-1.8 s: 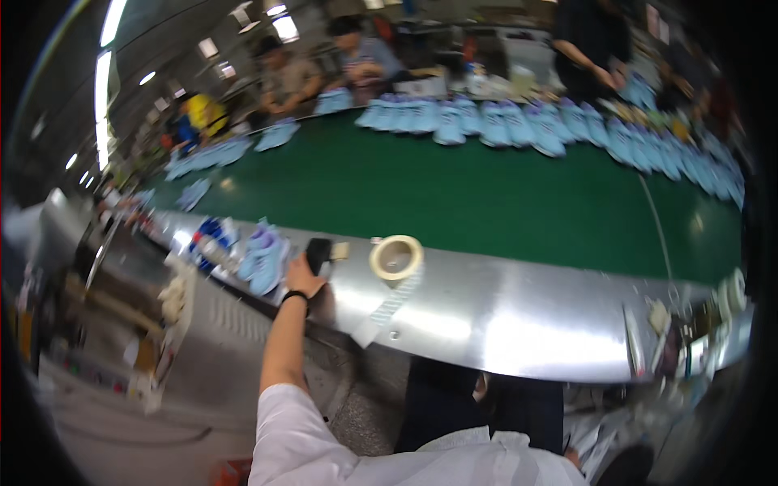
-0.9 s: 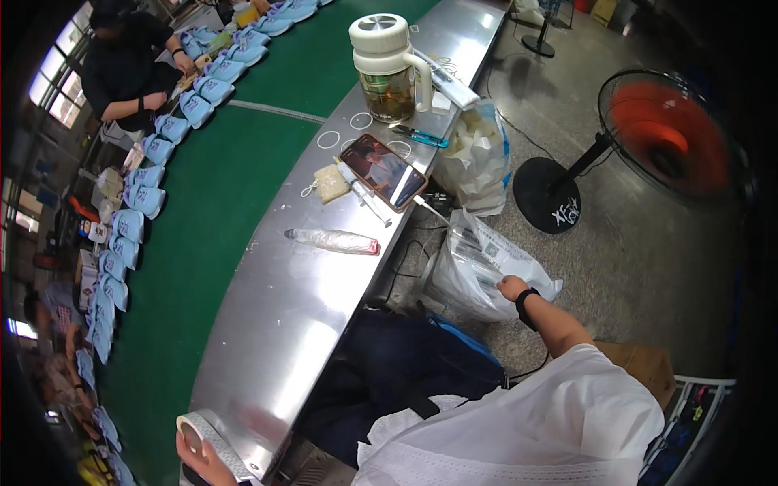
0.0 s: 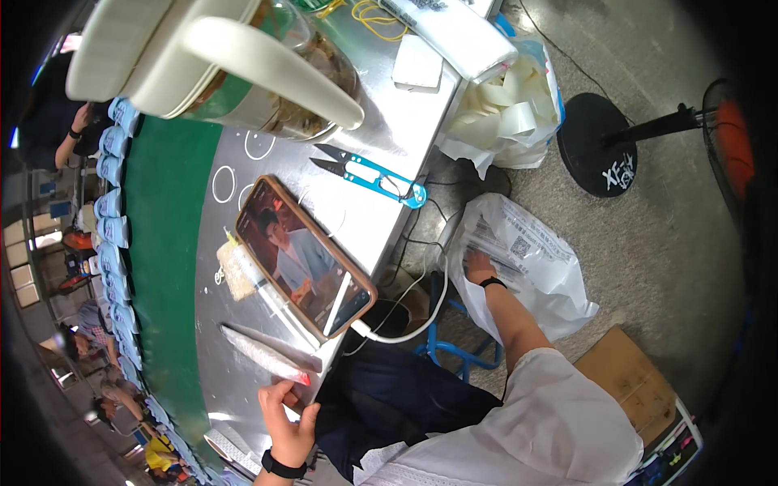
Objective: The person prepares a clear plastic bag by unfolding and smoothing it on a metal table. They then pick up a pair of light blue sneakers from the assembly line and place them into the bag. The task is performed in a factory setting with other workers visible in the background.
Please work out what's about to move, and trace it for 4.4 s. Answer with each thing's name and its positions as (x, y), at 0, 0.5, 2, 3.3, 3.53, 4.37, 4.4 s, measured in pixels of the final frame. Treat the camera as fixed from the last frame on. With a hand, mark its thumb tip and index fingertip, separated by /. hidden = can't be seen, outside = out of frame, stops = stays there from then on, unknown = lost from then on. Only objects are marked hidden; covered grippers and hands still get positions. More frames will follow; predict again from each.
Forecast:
stack of clear printed plastic bags: hidden hidden outside (255, 436) (255, 440) (261, 450) (262, 451)
white plastic sack: (523, 267) (528, 276) hidden (511, 296) (511, 296) (491, 306) (485, 316)
left hand: (319, 406)/(292, 387) (322, 409)/(295, 385) outside/(317, 484) (259, 451)/(256, 436) (260, 455)/(258, 441) (245, 456)/(252, 447) (245, 456)/(252, 447)
right hand: (467, 266)/(466, 253) (471, 259)/(471, 255) outside (532, 412)/(530, 403) (570, 405)/(570, 396) (540, 401)/(545, 388) (521, 406)/(523, 394)

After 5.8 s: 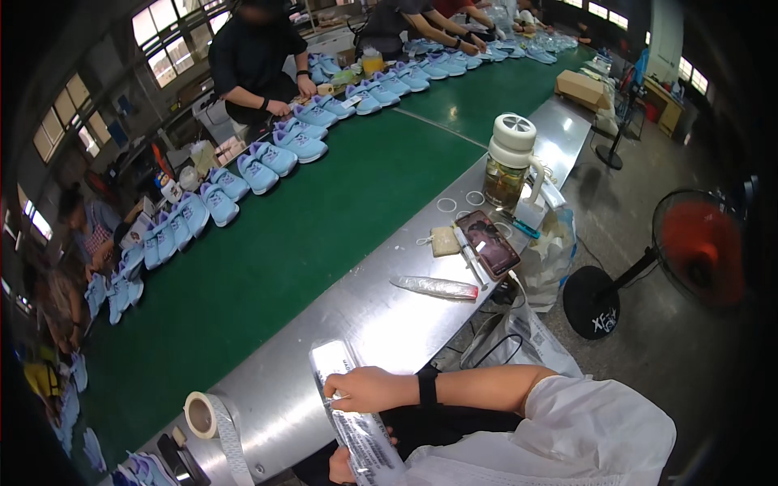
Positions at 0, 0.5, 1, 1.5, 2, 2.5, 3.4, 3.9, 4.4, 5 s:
stack of clear printed plastic bags: (356, 416) (396, 432) (361, 429) (320, 415) (331, 423) (325, 427) (281, 446) (293, 448) (290, 448) (296, 443)
white rubber band: (332, 400) (411, 306) (473, 218) hidden hidden hidden hidden hidden hidden hidden
left hand: (343, 449)/(379, 423) (355, 485)/(361, 455) outside/(358, 463) (319, 436)/(318, 414) (329, 451)/(321, 431) (334, 467)/(329, 446) outside/(301, 473) (306, 485)/(297, 465) (317, 483)/(306, 465) (317, 480)/(305, 462)
right hand: (334, 402)/(336, 395) (424, 290)/(431, 291) (479, 226)/(477, 222) (359, 429)/(357, 402) (366, 430)/(350, 411) (364, 434)/(350, 418) (300, 467)/(309, 440) (321, 461)/(328, 422) (326, 463)/(310, 426) (338, 443)/(314, 411)

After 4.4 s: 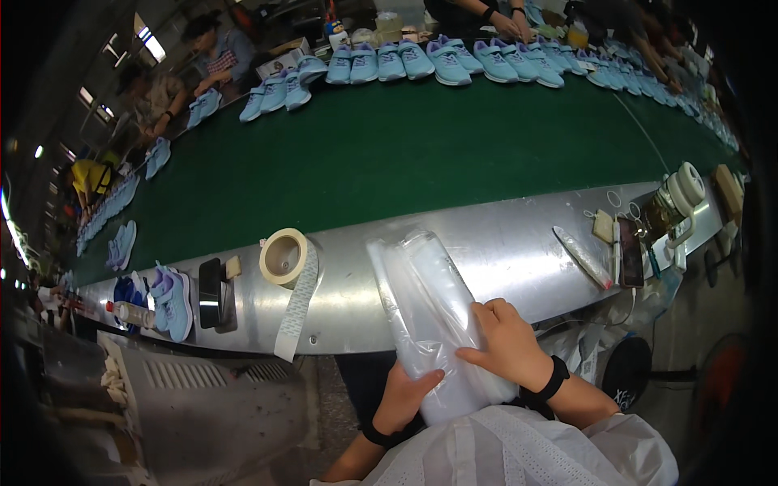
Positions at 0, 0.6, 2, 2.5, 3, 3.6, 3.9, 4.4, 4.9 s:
stack of clear printed plastic bags: (435, 322) (442, 320) (441, 318) (456, 305) (438, 298) (440, 299) (436, 297) (428, 301) (424, 303)
left hand: (440, 373)/(433, 348) (442, 370)/(433, 344) (429, 371)/(421, 344) (417, 350)/(414, 324) (441, 347)/(413, 302) (443, 319)/(413, 284) (458, 303)/(431, 272) (446, 289)/(392, 261) (432, 290)/(406, 264)
right hand: (466, 354)/(480, 307) (485, 339)/(487, 295) (480, 312)/(497, 268) (499, 287)/(504, 269) (489, 288)/(486, 280) (473, 290)/(490, 284) (470, 284)/(483, 291) (470, 289)/(476, 282) (454, 283)/(443, 264)

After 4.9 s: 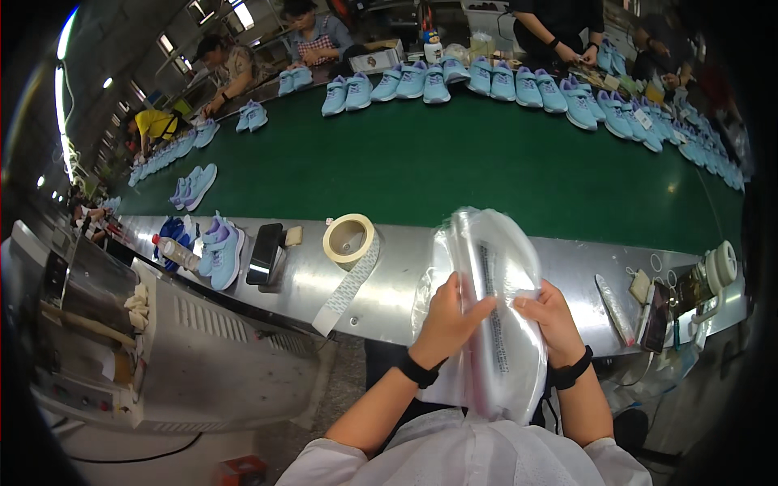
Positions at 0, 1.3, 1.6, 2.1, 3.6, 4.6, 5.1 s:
stack of clear printed plastic bags: (484, 313) (527, 292) (496, 295) (495, 305) (474, 286) (454, 286) (453, 283)
left hand: (496, 303)/(474, 275) (417, 305)/(424, 283) (408, 291)/(410, 275) (401, 270)/(409, 273) (371, 312)/(376, 309) (383, 345)/(389, 302) (379, 350)/(392, 316)
right hand: (518, 301)/(510, 283) (650, 237)/(640, 218) (608, 266)/(601, 254) (576, 270)/(568, 277) (564, 300)/(558, 292) (461, 347)/(464, 313) (444, 356)/(445, 335)

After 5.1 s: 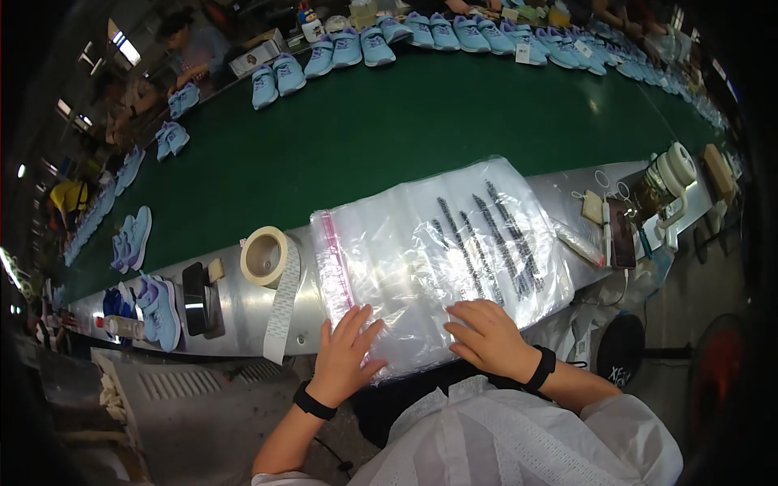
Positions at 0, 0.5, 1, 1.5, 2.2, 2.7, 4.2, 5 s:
stack of clear printed plastic bags: (438, 265) (438, 265) (436, 269) (446, 268) (457, 245) (428, 276) (396, 270) (370, 272)
left hand: (381, 365)/(381, 324) (371, 343)/(371, 331) (364, 391)/(351, 350) (347, 341)/(361, 326) (319, 307)/(317, 295) (271, 245)/(280, 245) (288, 233)/(286, 222) (301, 356)/(305, 354)
right hand: (455, 349)/(450, 327) (452, 353)/(448, 327) (491, 365)/(489, 319) (546, 309)/(535, 285) (580, 225)/(572, 218) (527, 155)/(522, 140) (449, 166)/(451, 164) (513, 304)/(508, 299)

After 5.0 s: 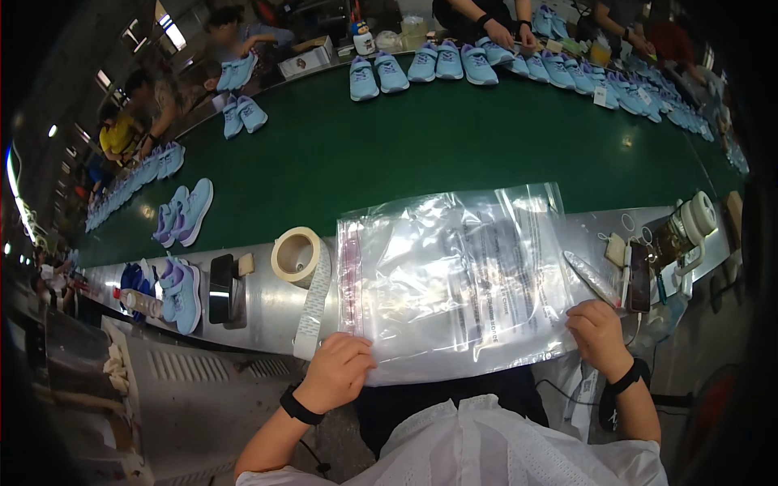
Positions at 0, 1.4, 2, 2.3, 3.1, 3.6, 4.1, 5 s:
stack of clear printed plastic bags: (453, 286) (438, 292) (443, 289) (449, 287) (448, 282) (443, 284) (423, 288) (423, 288)
roll of sticker labels: (298, 256) (298, 256) (298, 256) (298, 256) (298, 256) (298, 256) (277, 265) (269, 273)
left hand: (363, 366)/(371, 364) (373, 390)/(366, 350) (366, 381)/(362, 348) (351, 366)/(353, 346) (366, 377)/(362, 345) (289, 360)/(254, 337) (321, 377)/(329, 378) (280, 326)/(285, 318)
right hand: (576, 329)/(574, 324) (388, 351)/(396, 328) (402, 352)/(407, 327) (483, 371)/(481, 341) (518, 346)/(514, 314) (484, 357)/(494, 317) (367, 402)/(359, 383) (356, 417)/(369, 417)

